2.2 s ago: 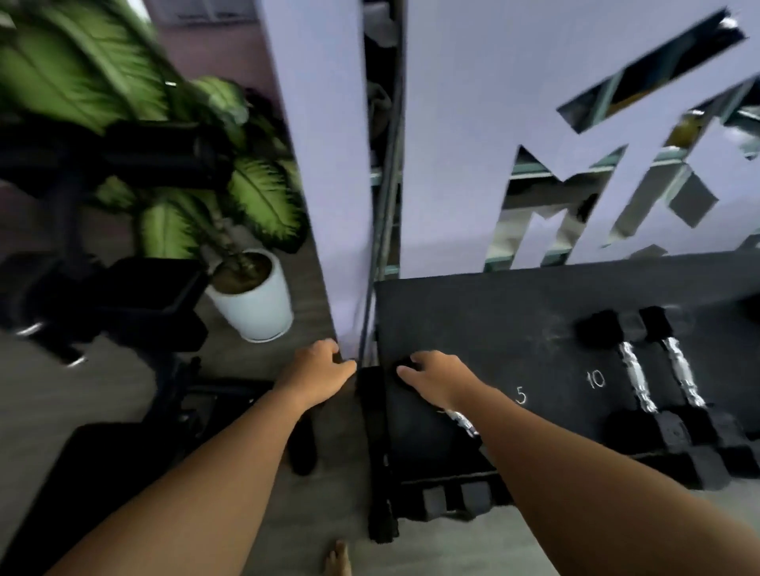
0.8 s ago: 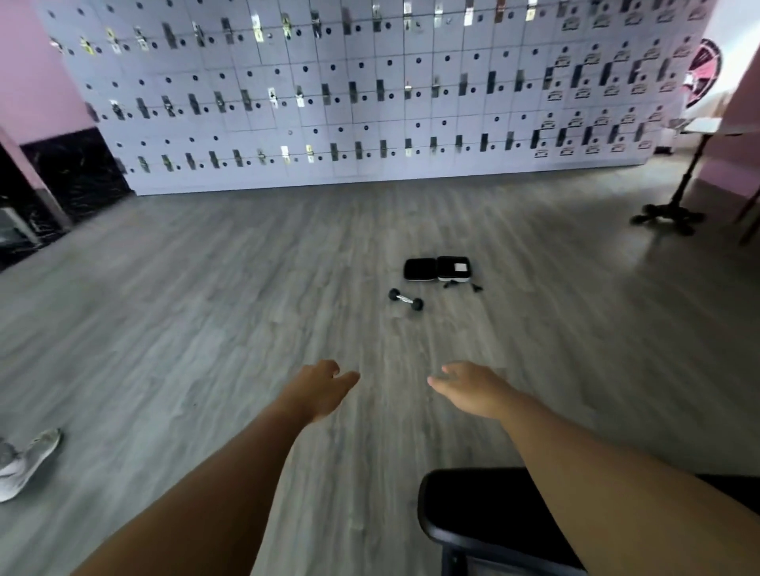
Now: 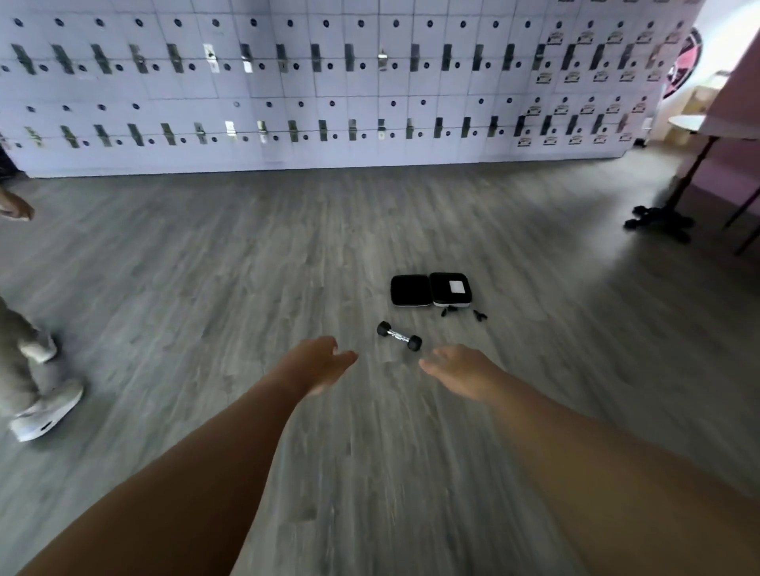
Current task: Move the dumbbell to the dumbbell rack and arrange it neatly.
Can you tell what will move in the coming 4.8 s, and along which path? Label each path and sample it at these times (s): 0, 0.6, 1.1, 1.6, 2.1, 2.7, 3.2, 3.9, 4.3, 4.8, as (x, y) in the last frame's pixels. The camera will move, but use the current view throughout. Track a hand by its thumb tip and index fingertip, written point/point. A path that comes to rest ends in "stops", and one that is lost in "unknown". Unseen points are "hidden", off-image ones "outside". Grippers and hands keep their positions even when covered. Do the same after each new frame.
black hex dumbbell with chrome handle: (399, 336) (399, 336) (399, 336) (399, 336) (398, 339) (405, 306) (434, 236) (471, 328) outside outside
left hand: (355, 351)/(336, 356) (380, 238)/(369, 244) (393, 225)/(386, 232) (394, 286)/(388, 290) (392, 329)/(389, 330) (397, 296)/(395, 296) (429, 220)/(428, 221) (478, 302)/(483, 300) (512, 532)/(538, 536) outside
right hand: (418, 360)/(430, 373) (422, 250)/(430, 258) (417, 234)/(425, 241) (409, 296)/(413, 301) (407, 336)/(414, 341) (419, 306)/(420, 310) (448, 238)/(448, 245) (471, 350)/(457, 362) outside unknown

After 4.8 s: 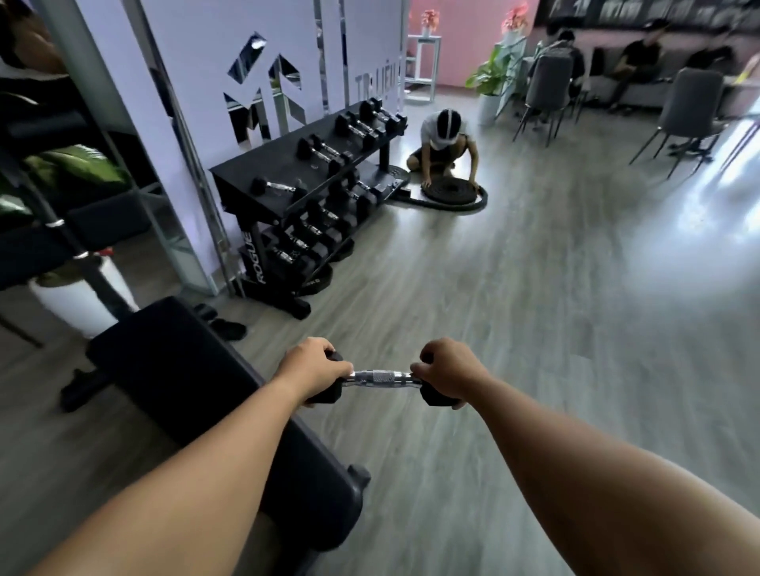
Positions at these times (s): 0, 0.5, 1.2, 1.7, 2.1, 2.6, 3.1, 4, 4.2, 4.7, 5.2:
black hex dumbbell with chrome handle: (382, 379) (402, 264) (360, 185) (335, 161) (309, 160) (297, 171) stops
left hand: (352, 368)/(339, 366) (383, 253)/(374, 253) (346, 181)/(336, 180) (323, 155)/(316, 157) (296, 155)/(290, 156) (284, 169)/(275, 168) (288, 173)/(281, 174) (297, 169)/(295, 171) (297, 170)/(295, 170) (296, 170)/(296, 171) (279, 179)/(278, 183)
right hand: (420, 366)/(431, 376) (424, 254)/(433, 258) (375, 180)/(382, 182) (344, 155)/(348, 157) (316, 157)/(322, 160) (307, 175)/(312, 173) (309, 177)/(311, 177) (314, 184)/(313, 180) (312, 184)/(312, 178) (312, 184)/(311, 181) (299, 182)/(294, 185)

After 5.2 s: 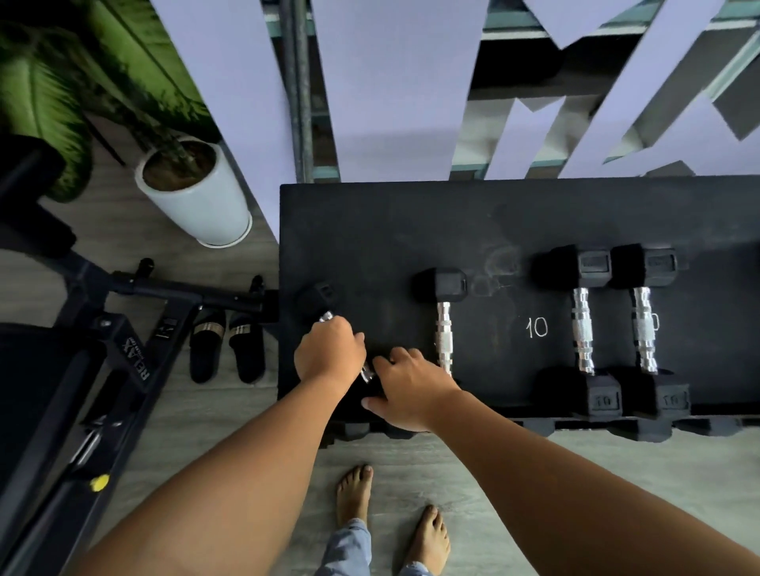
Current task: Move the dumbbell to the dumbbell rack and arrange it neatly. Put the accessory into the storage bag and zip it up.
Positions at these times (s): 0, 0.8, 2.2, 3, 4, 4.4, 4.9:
small black hex dumbbell with chrome handle: (347, 349) (335, 341) (328, 338) hidden hidden hidden hidden
left hand: (359, 328)/(344, 338) (344, 327)/(328, 335) (229, 370)/(218, 381) unknown
right hand: (365, 399)/(380, 370) (335, 411)/(357, 379) (277, 385)/(309, 362) unknown

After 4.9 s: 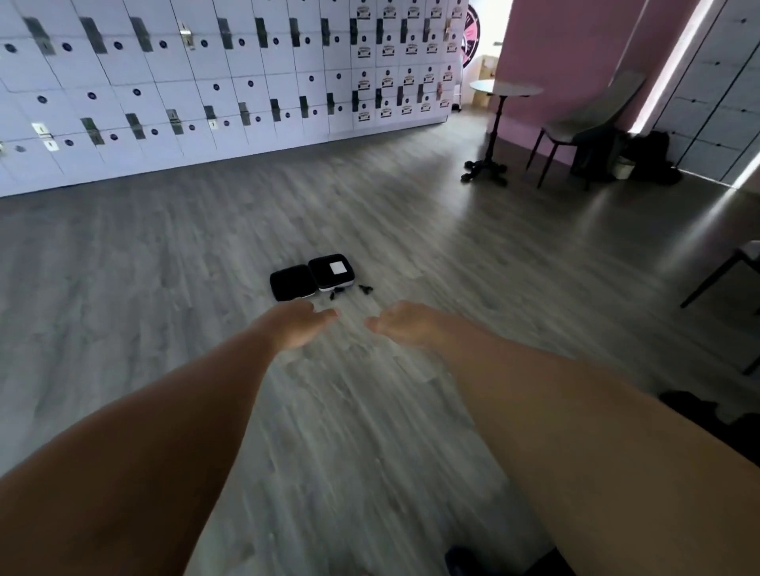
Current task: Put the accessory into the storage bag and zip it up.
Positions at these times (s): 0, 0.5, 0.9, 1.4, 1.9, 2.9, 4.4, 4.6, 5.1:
left hand: (335, 304)/(312, 325) (322, 213)/(307, 232) (328, 189)/(316, 203) (336, 164)/(325, 177) (314, 163)/(303, 176) (354, 205)/(353, 221) (367, 287)/(363, 292) (365, 288)/(361, 293) (352, 287)/(350, 289)
right hand: (360, 314)/(382, 319) (338, 217)/(354, 229) (344, 180)/(357, 189) (345, 157)/(353, 167) (322, 151)/(323, 157) (351, 198)/(342, 208) (341, 288)/(344, 288) (344, 289)/(345, 292) (335, 280)/(333, 286)

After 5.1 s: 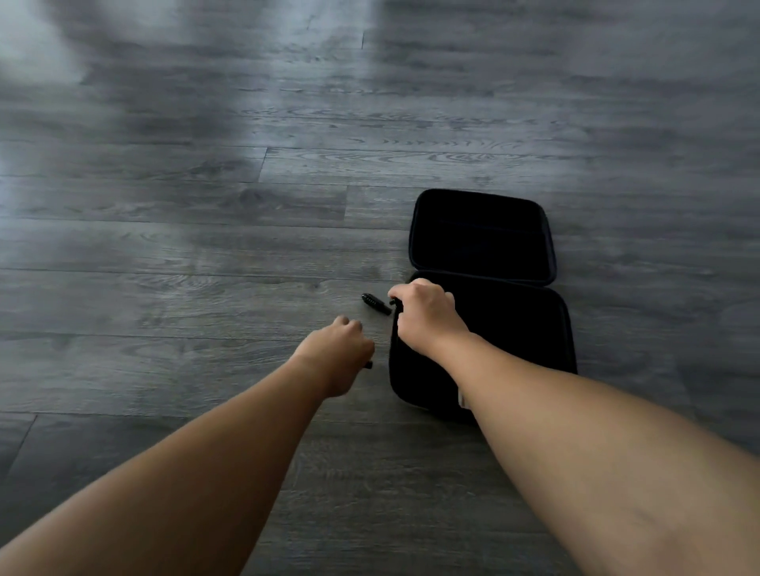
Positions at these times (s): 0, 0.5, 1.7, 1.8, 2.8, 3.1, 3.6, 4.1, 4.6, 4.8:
gray DRAX zippered case: (484, 297) (484, 297) (484, 297) (484, 297) (484, 297) (484, 297) (473, 329) (456, 362) (473, 296) (478, 292)
black fork-shaped massage attachment: (367, 363) hidden hidden hidden hidden hidden (436, 334) stops
black bullet-shaped massage attachment: (376, 304) (376, 304) (378, 302) (376, 310) (571, 274) (572, 281) (575, 298) (575, 298) (575, 298) hidden
black flat-head massage attachment: (395, 303) (478, 322) (512, 329) stops
left hand: (353, 355)/(359, 351) (429, 339)/(436, 342) (355, 311)/(372, 307) (355, 317)/(366, 316) (496, 308)/(500, 303) (481, 303)/(481, 303) (435, 275)/(427, 287) (393, 297)/(394, 297) (401, 253)/(404, 245) (396, 266)/(407, 227)
right hand: (409, 313)/(390, 299) (497, 332)/(474, 324) (393, 310)/(385, 310) (390, 316)/(380, 318) (536, 297)/(520, 290) (539, 307)/(531, 295) (535, 291)/(539, 303) (538, 323)/(536, 319) (541, 265)/(544, 243) (536, 278)/(556, 237)

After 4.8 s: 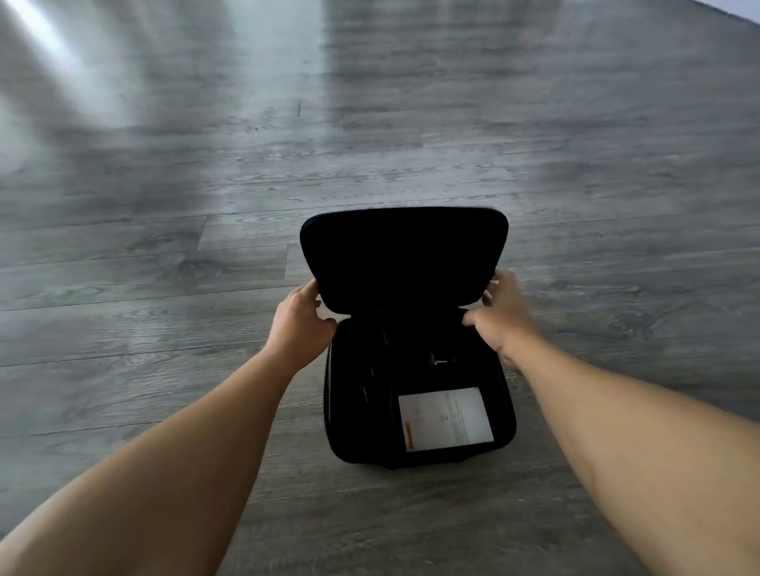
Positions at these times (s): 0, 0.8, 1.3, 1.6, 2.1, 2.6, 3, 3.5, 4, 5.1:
gray DRAX zippered case: (412, 338) (414, 375) (420, 378) (419, 381) (428, 388) (432, 393) (429, 373) (411, 354) (393, 344) (369, 349)
left hand: (327, 323)/(335, 282) (306, 397)/(321, 384) (307, 372)/(316, 377) (315, 339)/(339, 308) (322, 345)/(353, 326) (328, 340)/(349, 342) (311, 356)/(322, 358) (306, 389)/(310, 391) (310, 392)/(312, 398) (275, 397)/(287, 401)
right hand: (465, 319)/(476, 277) (518, 364)/(494, 339) (341, 433)/(349, 369) (367, 466)/(328, 394) (379, 489)/(337, 422) (395, 501)/(351, 436) (372, 462)/(341, 399) (371, 427)/(349, 347) (349, 395)/(356, 337) (337, 443)/(306, 362)

